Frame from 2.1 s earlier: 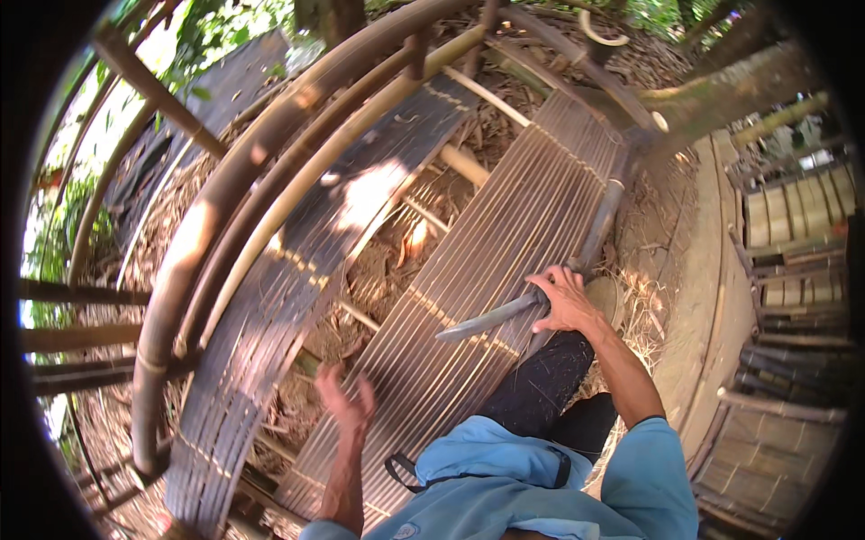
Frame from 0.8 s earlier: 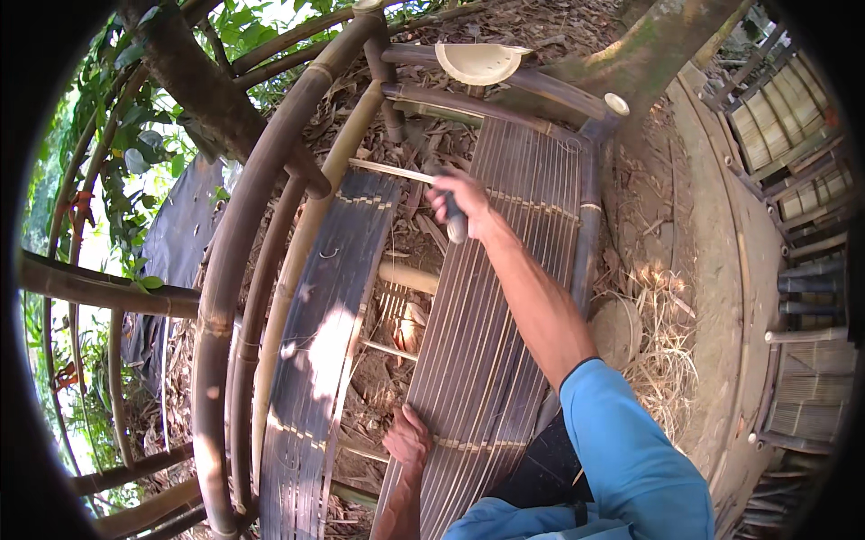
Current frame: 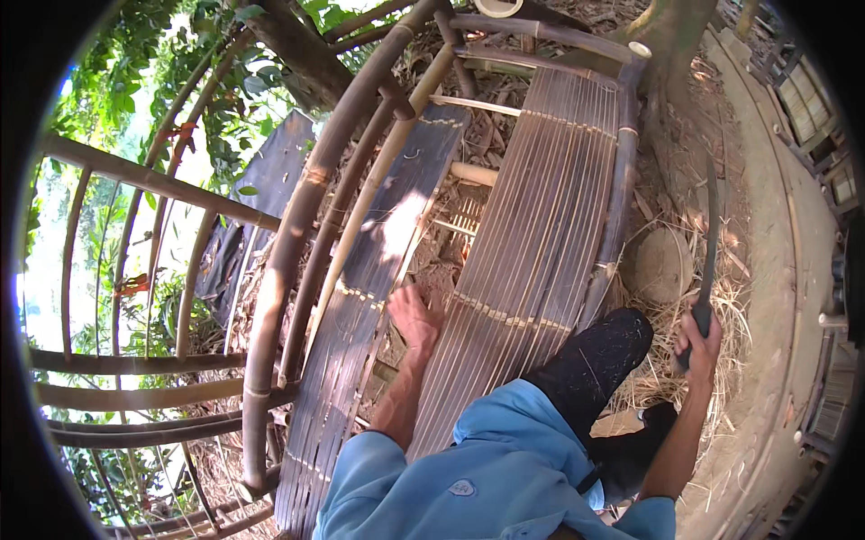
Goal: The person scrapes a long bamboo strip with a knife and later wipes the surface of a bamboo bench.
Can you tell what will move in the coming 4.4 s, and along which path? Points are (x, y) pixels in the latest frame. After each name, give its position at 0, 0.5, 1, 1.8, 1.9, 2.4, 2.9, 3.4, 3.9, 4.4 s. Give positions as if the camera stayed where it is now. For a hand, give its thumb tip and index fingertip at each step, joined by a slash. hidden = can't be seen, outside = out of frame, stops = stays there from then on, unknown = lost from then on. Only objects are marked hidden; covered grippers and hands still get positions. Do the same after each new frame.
machete knife with black handle: (711, 256) (709, 463) (760, 340) (755, 375) (764, 384) (731, 353) (696, 347) (726, 348) (730, 333) (731, 327)
long thin bamboo strip: (400, 281) (385, 245) (378, 258) (532, 290) (579, 296) (604, 271) (633, 264) (678, 313) (674, 337) (669, 326)
left hand: (433, 294)/(418, 288) (377, 333)/(364, 317) (371, 322)/(370, 312) (630, 339)/(639, 317) (646, 361)/(645, 348) (335, 135)/(372, 169) unknown
right hand: (679, 316)/(688, 294) outside/(674, 473) (681, 419)/(713, 371) (728, 342)/(733, 349) (740, 353)/(744, 361) (717, 356)/(732, 353) (668, 391)/(687, 381) (689, 398)/(705, 391) (692, 393)/(716, 390) (691, 393)/(710, 393)

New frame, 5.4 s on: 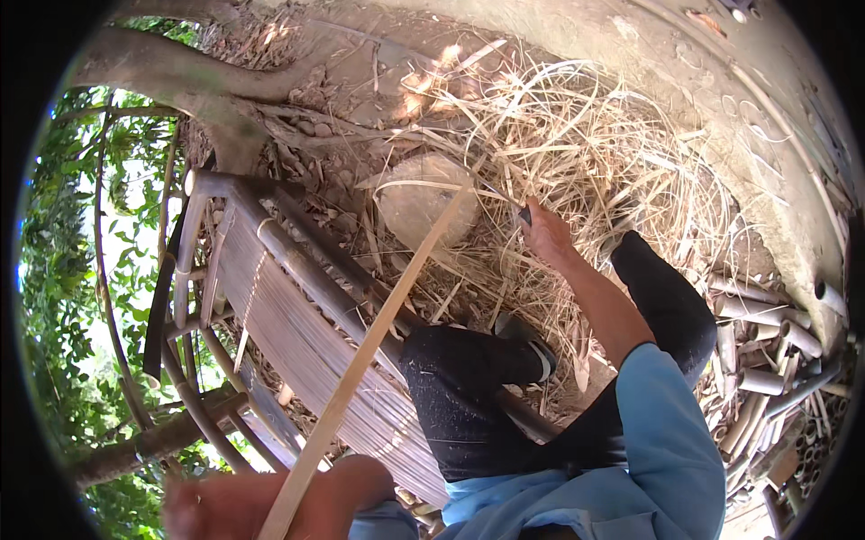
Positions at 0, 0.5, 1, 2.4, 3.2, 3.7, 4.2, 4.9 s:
machete knife with black handle: (489, 186) (455, 257) (370, 320) (461, 219) (330, 394) (399, 264) (411, 246) (482, 217)
long thin bamboo strip: (368, 348) (330, 387) (338, 393) (356, 354) (300, 472) (310, 418) (335, 366) (355, 344)
right hand: (521, 221)/(531, 213) (515, 293)/(523, 271) (450, 343)/(460, 318) (478, 248)/(488, 232) (416, 421)/(417, 403) (450, 313)/(456, 301) (454, 290)/(458, 278) (510, 255)/(512, 239)

